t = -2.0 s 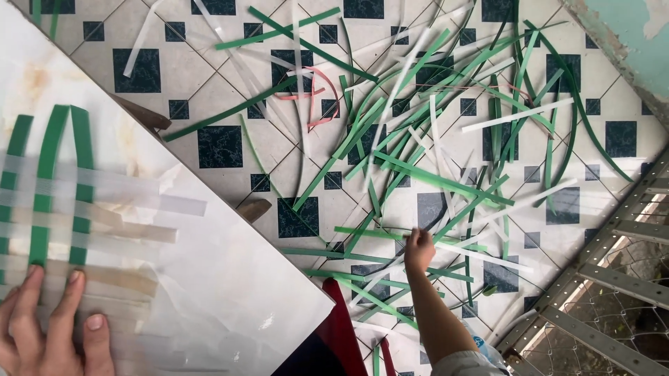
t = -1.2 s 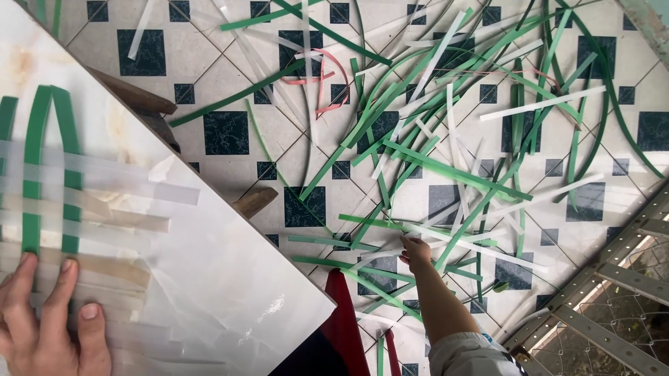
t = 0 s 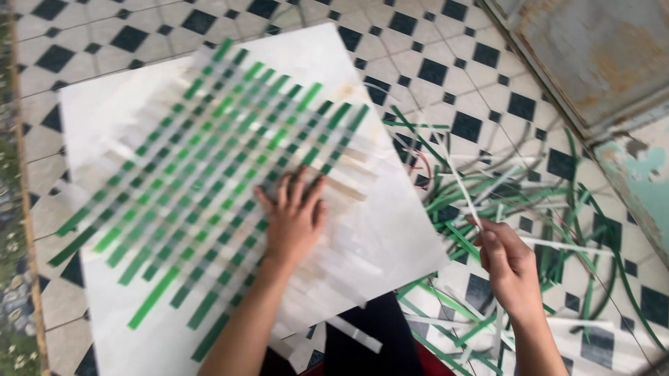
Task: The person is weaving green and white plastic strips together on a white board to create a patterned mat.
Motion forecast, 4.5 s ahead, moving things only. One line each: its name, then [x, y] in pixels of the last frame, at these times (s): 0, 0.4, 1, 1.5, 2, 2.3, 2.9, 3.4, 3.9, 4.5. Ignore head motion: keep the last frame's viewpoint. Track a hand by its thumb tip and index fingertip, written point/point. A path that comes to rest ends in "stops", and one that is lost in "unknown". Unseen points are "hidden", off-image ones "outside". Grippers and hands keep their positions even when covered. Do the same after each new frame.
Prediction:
translucent white plastic strip: [473, 214] [335, 124] [287, 116] [296, 123] [430, 139] [434, 235] [396, 212] [385, 210] [378, 208] [374, 203]
left hand: [322, 204]/[325, 179] [334, 200]/[331, 175] [332, 204]/[329, 182] [332, 204]/[329, 179] [336, 196]/[331, 174] [336, 198]/[331, 178] [344, 179]/[330, 172] [341, 183]/[326, 171] stops
right hand: [489, 233]/[473, 219] [370, 167]/[369, 153] [290, 135]/[288, 125] [295, 142]/[288, 129] [455, 168]/[452, 188] [491, 263]/[497, 284] [444, 243]/[451, 260] [432, 241]/[441, 255] [427, 237]/[440, 263] [420, 235]/[435, 260]

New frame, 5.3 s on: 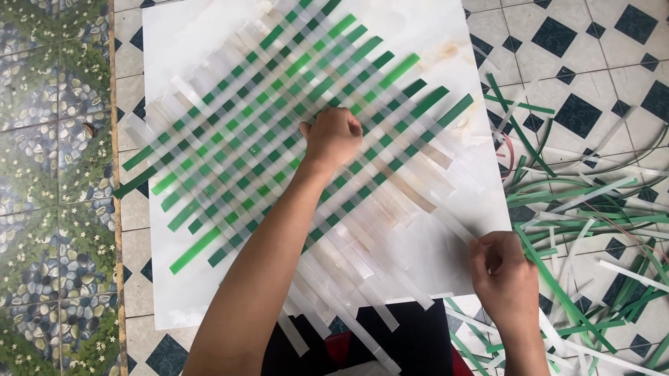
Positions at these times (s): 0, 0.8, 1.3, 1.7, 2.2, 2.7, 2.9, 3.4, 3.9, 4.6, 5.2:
translucent white plastic strip: [418, 190] [407, 180] [403, 177] [403, 179] [398, 172] [395, 170] [397, 168] [397, 169] [396, 169] [394, 169] [390, 167]
left hand: [355, 130]/[360, 133] [350, 114]/[350, 124] [339, 119]/[343, 117] [349, 119]/[326, 102] [342, 115]/[330, 104] [348, 118]/[327, 100] [347, 116]/[330, 99] [348, 120]/[329, 98] [346, 114]/[324, 96] [313, 86]/[306, 68] [324, 92]/[307, 83]
right hand: [475, 248]/[484, 248] [456, 239]/[464, 236] [449, 230]/[457, 229] [463, 245]/[469, 235] [462, 234]/[466, 231] [458, 240]/[466, 236] [459, 237]/[464, 237] [453, 233]/[459, 235] [452, 231]/[459, 233] [456, 231]/[464, 236] [450, 218]/[454, 223]

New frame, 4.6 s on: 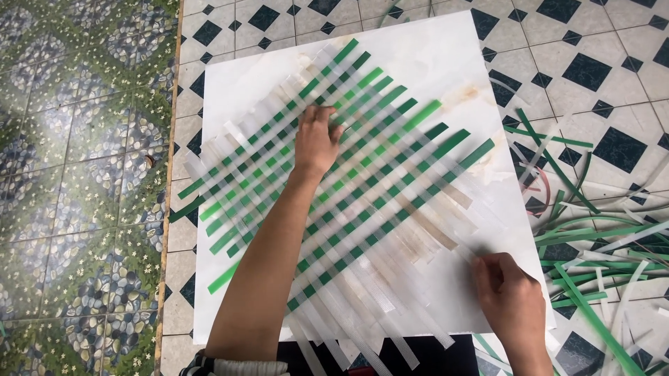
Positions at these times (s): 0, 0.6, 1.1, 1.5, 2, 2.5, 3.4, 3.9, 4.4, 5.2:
translucent white plastic strip: [415, 202] [412, 200] [417, 195] [411, 192] stops
left hand: [342, 127]/[335, 112] [351, 131]/[337, 123] [353, 132]/[338, 124] [349, 131]/[329, 123] [349, 132]/[333, 120] [349, 132]/[336, 119] [354, 133]/[334, 118] stops
right hand: [478, 265]/[487, 270] [471, 251]/[476, 257] [480, 253]/[483, 259] [473, 247]/[475, 254] [475, 255]/[475, 261] [472, 249]/[473, 257] [470, 248]/[470, 255] [472, 251]/[474, 258] [472, 250]/[470, 257] [475, 258]/[475, 262]

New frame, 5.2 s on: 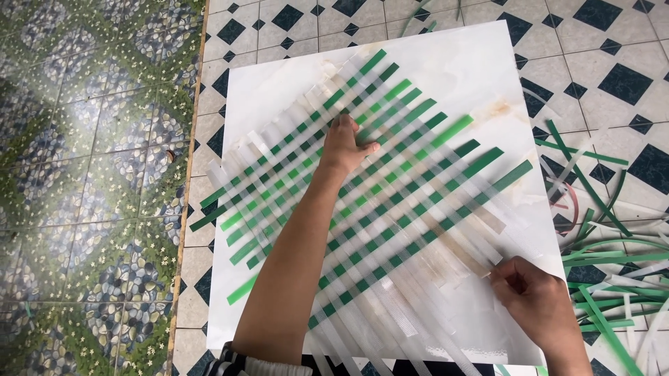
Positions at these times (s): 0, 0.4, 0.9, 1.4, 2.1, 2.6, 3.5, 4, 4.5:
left hand: [378, 145]/[357, 132] [379, 148]/[362, 134] [380, 146]/[361, 130] [379, 145]/[360, 127] [375, 141]/[354, 122] [376, 142]/[351, 119] [373, 139]/[350, 120] [374, 145]/[353, 124] [376, 146]/[358, 126]
right hand: [498, 284]/[498, 287] [497, 283]/[501, 292] [497, 278]/[502, 294] [496, 276]/[504, 296] [495, 274]/[494, 286] [491, 271]/[496, 286] [497, 278]/[501, 291] stops

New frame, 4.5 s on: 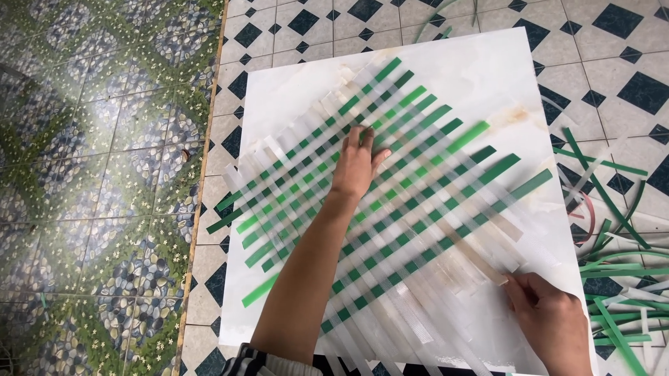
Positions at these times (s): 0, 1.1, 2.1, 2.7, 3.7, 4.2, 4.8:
translucent white plastic strip: [451, 214] [449, 216] [442, 224] [444, 222] [439, 220] stops
green and white woven mat: [367, 204] [367, 204] [367, 229] stops
left hand: [390, 150]/[372, 131] [392, 149]/[366, 131] [366, 136]/[361, 130] [376, 143]/[357, 129] [372, 137]/[362, 133] [379, 143]/[356, 127] [376, 142]/[353, 119]
right hand: [509, 285]/[514, 290] [515, 282]/[532, 304] [514, 311]/[521, 333] [519, 311]/[523, 337] [519, 310]/[519, 335] [512, 305]/[512, 328] [514, 310]/[520, 338]

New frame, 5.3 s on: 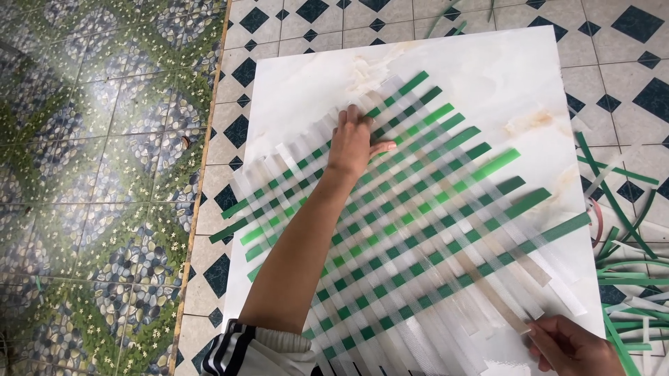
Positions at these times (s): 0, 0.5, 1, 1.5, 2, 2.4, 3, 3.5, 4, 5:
translucent white plastic strip: [450, 223] [448, 223] [447, 224] [448, 223] [447, 225] [447, 224] [443, 222] [442, 217] [438, 214] [436, 219]
green and white woven mat: [382, 230] [382, 230] [382, 230] [382, 230] [382, 230] [382, 230] [382, 230] [382, 230] [382, 230] [364, 237]
left hand: [396, 146]/[367, 128] [397, 145]/[370, 124] [397, 145]/[367, 121] [394, 142]/[363, 112] [388, 136]/[367, 112] [386, 137]/[363, 105] [397, 147]/[359, 113] [398, 148]/[356, 113] [398, 148]/[355, 114] [467, 261]/[419, 195]
right hand: [534, 333]/[529, 338] [531, 331]/[529, 342] [529, 331]/[529, 344] [528, 322]/[527, 338] [530, 321]/[527, 333] [537, 326]/[531, 337] [539, 329]/[533, 334] [529, 320]/[525, 324] [526, 312]/[562, 313] [567, 340]/[558, 340]

